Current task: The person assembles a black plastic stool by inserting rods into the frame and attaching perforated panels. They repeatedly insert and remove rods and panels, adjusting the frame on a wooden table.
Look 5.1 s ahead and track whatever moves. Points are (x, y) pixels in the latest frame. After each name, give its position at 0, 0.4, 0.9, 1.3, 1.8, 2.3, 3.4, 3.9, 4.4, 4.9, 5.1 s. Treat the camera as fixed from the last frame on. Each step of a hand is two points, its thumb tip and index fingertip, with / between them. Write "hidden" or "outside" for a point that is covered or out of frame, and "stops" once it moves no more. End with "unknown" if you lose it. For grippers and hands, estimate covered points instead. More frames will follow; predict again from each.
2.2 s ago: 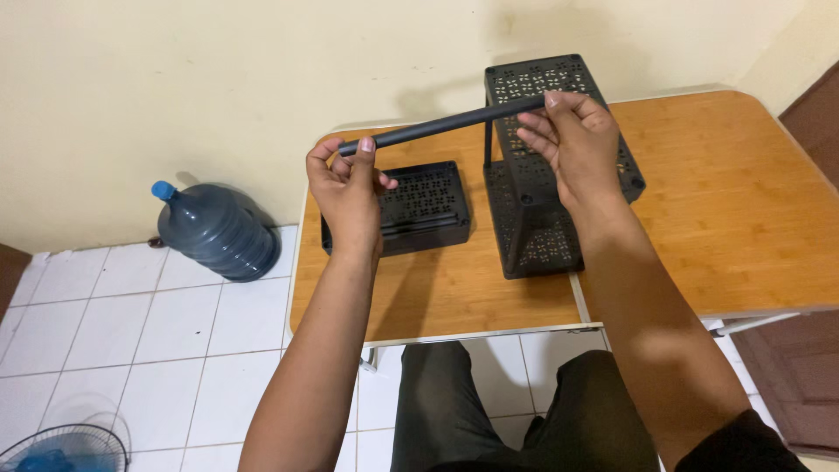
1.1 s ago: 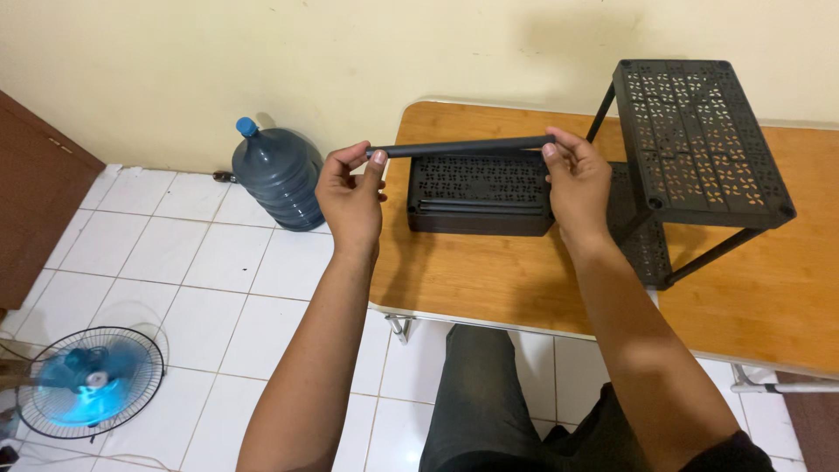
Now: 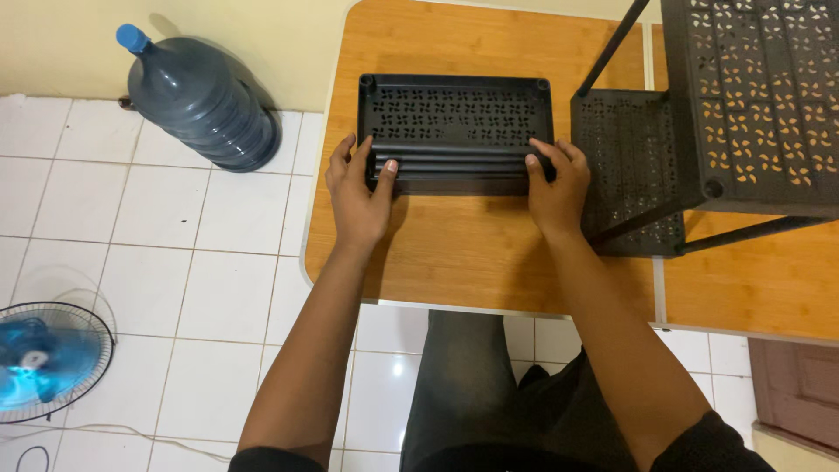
black stool frame with perforated panels: (714, 131) (714, 131) (714, 131) (714, 131) (714, 131) (742, 129) (728, 124) (728, 124) (732, 137) (734, 148) (735, 149)
left hand: (392, 163)/(369, 140) (395, 167)/(372, 143) (399, 169)/(372, 132) (425, 142)/(396, 92) (597, 148)/(596, 80) (720, 229)/(736, 158) (669, 199)/(717, 147) (665, 194)/(713, 149) (672, 211)/(729, 166) (686, 251)/(731, 190) (683, 248)/(725, 194)
right hand: (531, 160)/(534, 144) (533, 164)/(539, 145) (529, 169)/(553, 137) (523, 165)/(554, 109) (647, 188)/(712, 103) (707, 208)/(759, 133) (714, 213)/(732, 96) (722, 208)/(730, 99) (733, 225)/(735, 115) (711, 255)/(751, 135) (694, 265)/(754, 134)

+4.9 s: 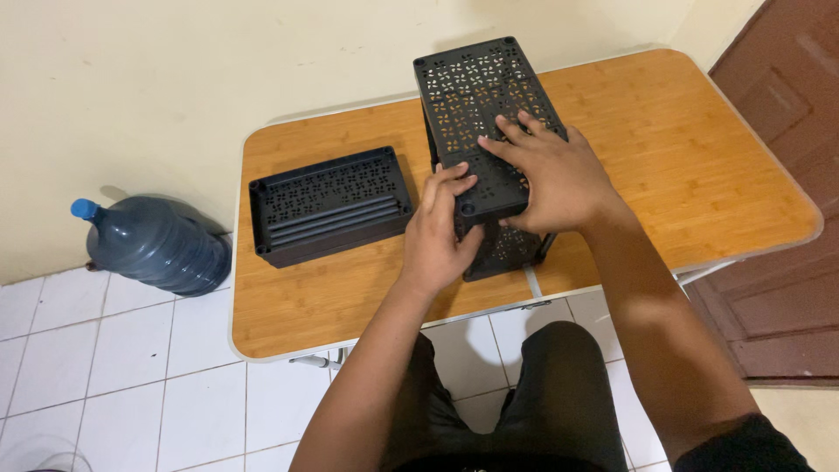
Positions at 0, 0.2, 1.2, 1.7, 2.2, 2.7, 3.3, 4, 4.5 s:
black stool frame with perforated panels: (488, 151) (488, 151) (502, 154) (505, 153) (500, 149) stops
left hand: (477, 228)/(471, 179) (478, 226)/(471, 183) (472, 221)/(472, 181) (465, 222)/(467, 180) (469, 211)/(468, 161) (512, 216)/(521, 176) (508, 213)/(519, 180) (506, 206)/(517, 180) (506, 204)/(516, 180)
right hand: (507, 226)/(486, 140) (493, 236)/(486, 139) (515, 222)/(526, 171) (534, 213)/(552, 175) (531, 213)/(564, 172) (530, 218)/(552, 179) (534, 222)/(546, 196) stops

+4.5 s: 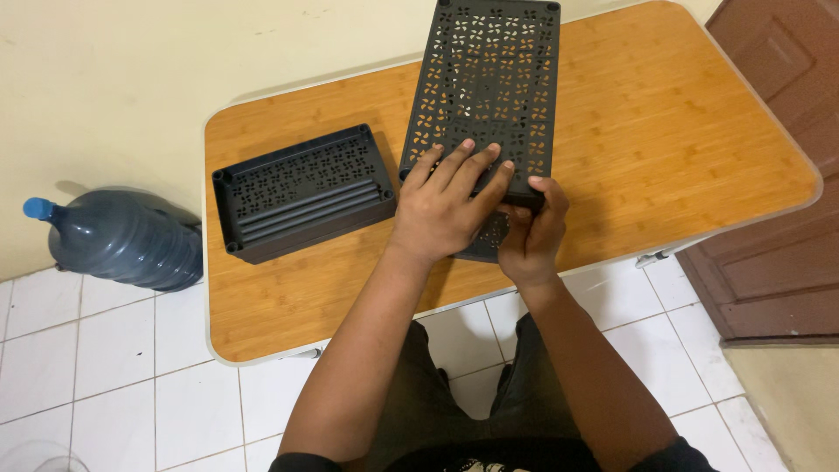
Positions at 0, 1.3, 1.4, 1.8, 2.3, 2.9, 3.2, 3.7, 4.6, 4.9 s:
black stool frame with perforated panels: (482, 128) (484, 125) (483, 125) (484, 126) (479, 125) (479, 126) (479, 125) (475, 134) (502, 139) (512, 140)
left hand: (494, 189)/(505, 162) (508, 201)/(530, 164) (510, 201)/(530, 165) (510, 201)/(530, 168) (509, 197)/(527, 161) (506, 194)/(526, 164) (513, 200)/(529, 163) (430, 206)/(377, 155) (535, 248)/(515, 240) (569, 257)/(555, 240)
right hand: (527, 205)/(537, 182) (528, 204)/(554, 162) (530, 207)/(551, 163) (531, 203)/(545, 167) (530, 199)/(542, 161) (527, 198)/(542, 165) (529, 201)/(541, 162) (528, 203)/(547, 162) (616, 162)/(665, 141) (599, 210)/(577, 202)

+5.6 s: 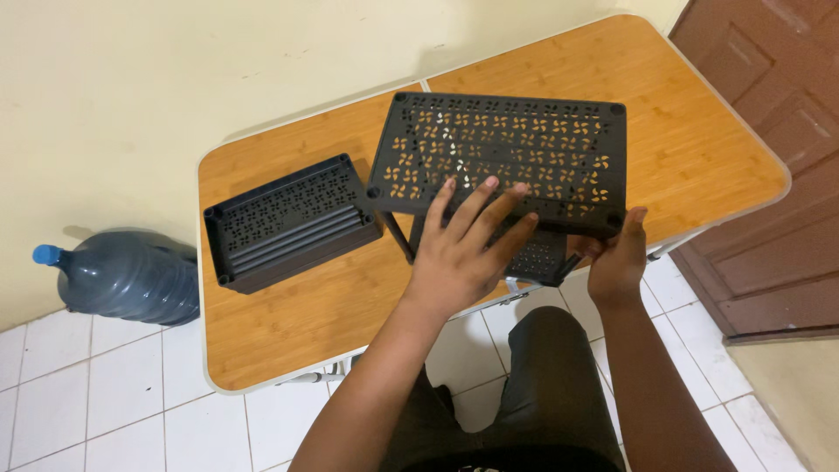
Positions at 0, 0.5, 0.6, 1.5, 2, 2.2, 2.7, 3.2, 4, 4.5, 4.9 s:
black stool frame with perforated panels: (496, 181) (478, 173) (475, 174) (463, 167) (456, 172) (448, 174) (445, 167) stops
left hand: (507, 241)/(529, 217) (508, 229)/(524, 186) (513, 240)/(511, 182) (498, 236)/(514, 203) (523, 231)/(540, 201) (516, 224)/(541, 195) (513, 223)/(530, 178) (519, 217)/(541, 185) stops
right hand: (652, 209)/(592, 205) (608, 230)/(564, 211) (581, 230)/(540, 219) (513, 247)/(565, 204) (540, 236)/(575, 193) (540, 232)/(570, 192) (542, 223)/(567, 174) (540, 221)/(568, 174) (537, 215)/(566, 177) (540, 217)/(566, 179) (540, 222)/(566, 180)

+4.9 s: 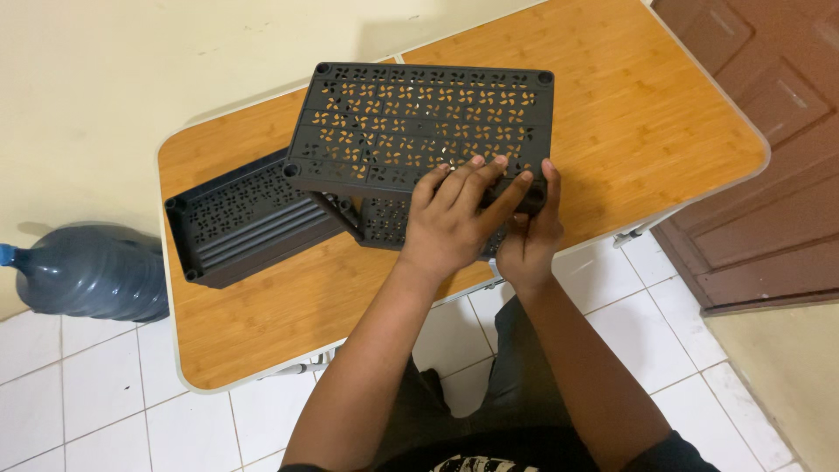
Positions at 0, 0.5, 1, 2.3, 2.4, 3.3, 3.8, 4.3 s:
left hand: (504, 200)/(527, 174) (495, 216)/(516, 182) (472, 204)/(463, 194) (424, 239)/(413, 194) (426, 240)/(414, 195) stops
right hand: (525, 208)/(551, 163) (506, 217)/(540, 174) (466, 233)/(496, 212) (438, 228)/(415, 231) (439, 228)/(415, 231) (441, 226)/(418, 238) stops

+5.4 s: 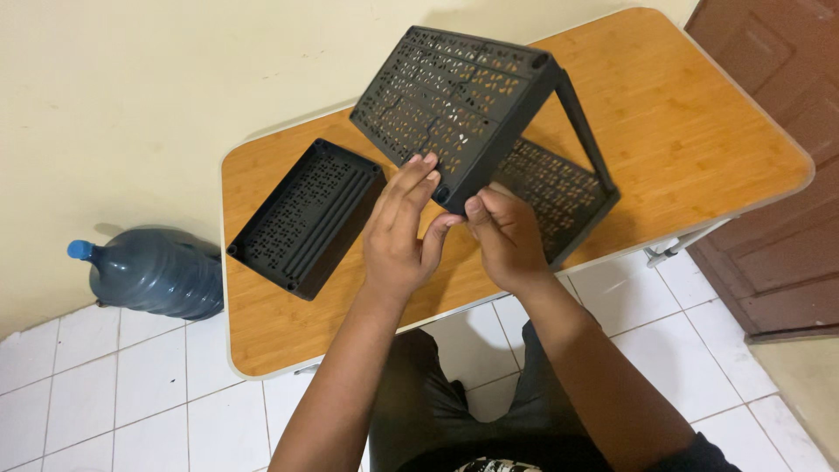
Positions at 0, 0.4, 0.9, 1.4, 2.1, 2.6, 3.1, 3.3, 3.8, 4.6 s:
black stool frame with perforated panels: (482, 142) (543, 147) (521, 165) (512, 162) (518, 160) (521, 159) (521, 160) (522, 161) (517, 171) (519, 173)
left hand: (462, 213)/(434, 176) (431, 208)/(420, 193) (427, 233)/(411, 218) (440, 227)/(403, 177) (440, 221)/(419, 175) (436, 221)/(418, 177) (437, 219)/(416, 176) (441, 226)/(414, 180) (442, 232)/(407, 198) (445, 278)/(430, 263)
right hand: (469, 197)/(461, 218) (455, 183)/(467, 195) (440, 226)/(444, 212) (435, 222)/(437, 196) (439, 219)/(450, 200) (437, 220)/(452, 202) (435, 226)/(447, 203) (432, 223)/(444, 197) (571, 168)/(648, 122) (568, 251)/(588, 236)

